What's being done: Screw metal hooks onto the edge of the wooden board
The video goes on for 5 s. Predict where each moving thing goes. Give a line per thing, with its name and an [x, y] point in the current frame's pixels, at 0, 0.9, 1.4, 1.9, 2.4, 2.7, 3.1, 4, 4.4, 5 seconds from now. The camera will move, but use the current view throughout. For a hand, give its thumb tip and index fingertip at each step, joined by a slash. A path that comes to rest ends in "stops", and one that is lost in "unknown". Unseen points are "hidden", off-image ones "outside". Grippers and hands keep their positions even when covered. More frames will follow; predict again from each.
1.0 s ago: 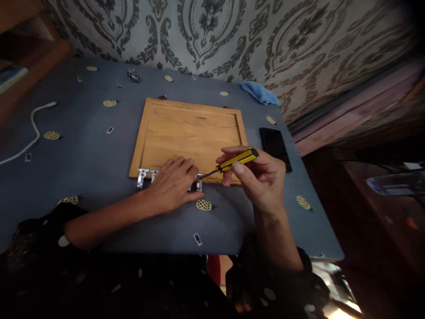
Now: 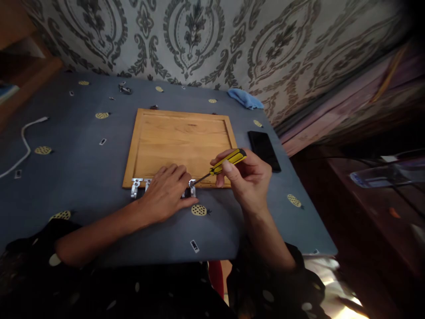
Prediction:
yellow and black screwdriver: [221, 165] [219, 169] [226, 166] [220, 167] [213, 165] [205, 159] [215, 162] [211, 163] [215, 164] [220, 161]
right hand: [219, 161]/[218, 160] [216, 168]/[216, 169] [231, 160]/[225, 156] [221, 161]/[217, 160] [208, 166]/[208, 156] [192, 160]/[208, 158] [212, 159]/[210, 156] [208, 164]/[205, 159] [213, 164]/[204, 158] [217, 155]/[217, 159]

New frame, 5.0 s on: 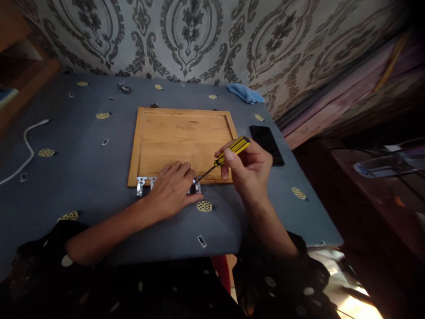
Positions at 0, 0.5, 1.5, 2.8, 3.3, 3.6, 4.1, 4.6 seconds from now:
yellow and black screwdriver: [226, 156] [221, 159] [219, 162] [219, 159] [220, 159] [217, 159] [229, 154] [218, 157]
right hand: [223, 150]/[222, 155] [217, 154]/[217, 158] [215, 158]/[216, 160] [218, 152]/[220, 158] [218, 152]/[222, 156] [220, 154]/[216, 147] [231, 143]/[233, 150] [216, 150]/[221, 155]

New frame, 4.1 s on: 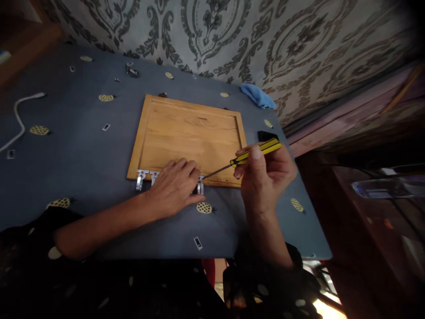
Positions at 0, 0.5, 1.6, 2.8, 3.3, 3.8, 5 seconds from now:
yellow and black screwdriver: [243, 158] [230, 160] [230, 159] [231, 158] [232, 159] [233, 159] [246, 160]
right hand: [249, 146]/[247, 154] [231, 152]/[233, 157] [232, 151]/[228, 153] [225, 147]/[229, 155] [233, 149]/[228, 155] [233, 154]/[227, 152] [244, 152]/[245, 161]

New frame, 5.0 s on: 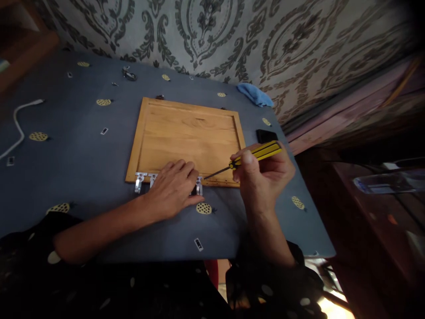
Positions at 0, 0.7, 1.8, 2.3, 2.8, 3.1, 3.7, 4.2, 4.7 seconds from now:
yellow and black screwdriver: [242, 159] [230, 163] [230, 165] [231, 165] [228, 165] [227, 165] [228, 166] stops
right hand: [240, 152]/[242, 161] [218, 159]/[227, 163] [225, 160]/[231, 166] [222, 159]/[228, 167] [217, 161]/[225, 168] [218, 163]/[220, 163] [231, 163]/[223, 154] [229, 164]/[222, 159] [223, 166]/[222, 168]

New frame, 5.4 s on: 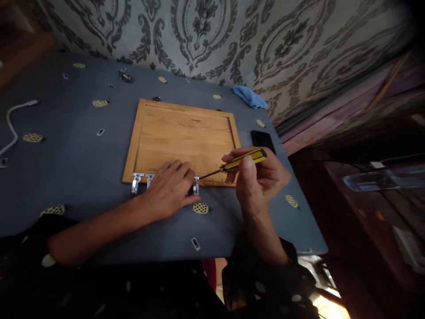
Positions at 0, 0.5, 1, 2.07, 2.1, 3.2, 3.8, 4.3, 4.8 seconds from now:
yellow and black screwdriver: [234, 164] [228, 164] [225, 167] [223, 173] [223, 174] [222, 173] [223, 167] [220, 164] [231, 165]
right hand: [242, 157]/[232, 154] [231, 158]/[223, 157] [224, 164]/[219, 162] [224, 173]/[216, 169] [224, 173]/[217, 169] [220, 172]/[215, 170] [218, 164]/[216, 164] [214, 162]/[213, 163] [232, 162]/[228, 164]

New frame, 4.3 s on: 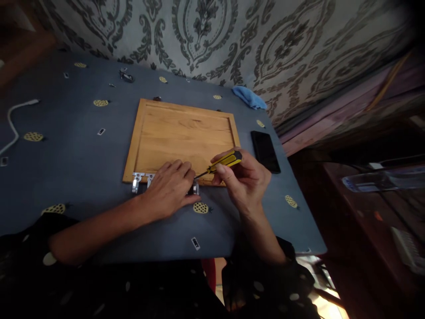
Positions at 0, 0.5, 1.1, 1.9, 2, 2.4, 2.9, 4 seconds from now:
yellow and black screwdriver: [220, 164] [232, 166] [223, 169] [221, 168] [222, 168] [222, 168] [220, 168] [226, 166]
right hand: [214, 162]/[213, 164] [232, 163]/[228, 164] [216, 167]/[218, 169] [214, 169]/[215, 170] [212, 168]/[217, 170] [213, 168]/[214, 163] [211, 169]/[210, 171] [221, 164]/[218, 164]

